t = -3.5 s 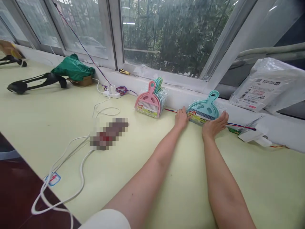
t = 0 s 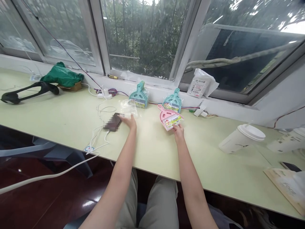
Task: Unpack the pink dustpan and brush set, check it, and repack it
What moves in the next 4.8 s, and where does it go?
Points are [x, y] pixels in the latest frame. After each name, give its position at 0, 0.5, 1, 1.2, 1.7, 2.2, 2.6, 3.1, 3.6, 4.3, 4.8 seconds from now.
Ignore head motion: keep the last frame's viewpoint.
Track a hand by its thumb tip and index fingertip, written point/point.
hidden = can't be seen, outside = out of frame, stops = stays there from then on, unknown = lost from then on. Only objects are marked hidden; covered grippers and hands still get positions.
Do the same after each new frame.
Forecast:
pink dustpan: [169, 118] [159, 119] [159, 122] [165, 129] [162, 130] [165, 128] [152, 117] [152, 129] [161, 130] [168, 131] [166, 132]
pink hand brush: [169, 116] [159, 118] [159, 121] [162, 128] [161, 128] [164, 127] [168, 129] [177, 135] [164, 130] stops
printed paper label: [173, 121] [164, 122] [196, 134] stops
left hand: [130, 114]/[120, 112] [156, 117]/[158, 116] [154, 116]/[155, 114] [160, 121]/[163, 119] [160, 120]/[165, 119] [161, 125]/[163, 115] [144, 113]/[145, 108] [147, 120]/[146, 119] [157, 129]/[155, 131] [158, 129]/[159, 129] [159, 128]/[162, 127]
right hand: [172, 124]/[175, 122] [164, 125]/[164, 124] [172, 121]/[169, 123] [165, 123]/[165, 121] [170, 122]/[167, 125] [175, 118]/[170, 121] [178, 121]/[175, 125] [178, 130]/[181, 130] [168, 127]/[168, 127] [163, 128]/[163, 129] [164, 128]/[164, 129]

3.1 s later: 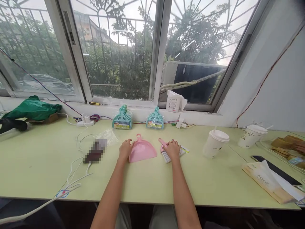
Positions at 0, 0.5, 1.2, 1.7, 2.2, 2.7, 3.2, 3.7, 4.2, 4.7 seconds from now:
pink dustpan: [142, 150] [150, 149] [157, 148] [156, 149] [147, 144] [139, 139] [141, 140] [143, 141] [149, 141] [149, 142]
pink hand brush: [166, 151] [153, 148] [156, 148] [156, 149] [147, 143] [138, 138] [140, 140] [142, 141] [148, 140] [148, 141]
printed paper label: [184, 149] [184, 149] [184, 149] [184, 149] [184, 149] [162, 144] [148, 140] [146, 144] [151, 142] [152, 143]
clear plastic bag: [109, 137] [109, 137] [109, 137] [109, 137] [109, 137] [109, 137] [109, 137] [109, 137] [109, 137] [129, 142]
left hand: [134, 142]/[132, 141] [145, 149]/[143, 152] [146, 149]/[147, 149] [147, 147]/[149, 146] unknown
right hand: [165, 146]/[168, 145] [155, 145]/[156, 144] [150, 147]/[151, 148] [151, 147]/[151, 148] [165, 139]/[163, 138] [158, 146]/[160, 142] [154, 141]/[153, 136] [149, 144]/[154, 138] [153, 144]/[156, 140] [155, 143]/[157, 140]

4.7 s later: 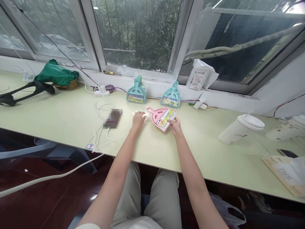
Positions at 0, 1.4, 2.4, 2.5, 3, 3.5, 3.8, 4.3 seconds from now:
printed paper label: [166, 118] [159, 120] [165, 117] [165, 117] [167, 116] stops
clear plastic bag: [142, 115] [147, 112] [156, 109] [156, 110] [158, 110] [160, 110] [157, 109] [161, 111]
left hand: [144, 115]/[145, 114] [150, 116]/[151, 117] [160, 119]/[156, 110] [158, 118]/[154, 111] [160, 119]/[155, 111] [158, 118]/[156, 109] [155, 118]/[156, 117] [157, 120]/[159, 118]
right hand: [168, 120]/[171, 117] [160, 121]/[162, 119] [164, 119]/[165, 117] stops

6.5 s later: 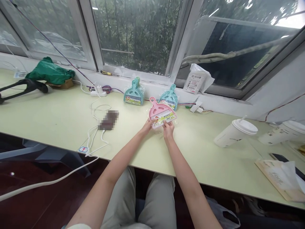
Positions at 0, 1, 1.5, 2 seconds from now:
pink dustpan: [161, 113] [156, 118] [158, 120] [159, 114]
pink hand brush: [160, 111] [156, 117] [158, 118] [159, 113]
printed paper label: [163, 118] [155, 124] [158, 125] [158, 120]
clear plastic bag: [161, 114] [156, 120] [158, 120] [159, 115]
left hand: [157, 120]/[158, 117] [153, 124]/[154, 122] [154, 121]/[154, 118] [151, 121]/[149, 117]

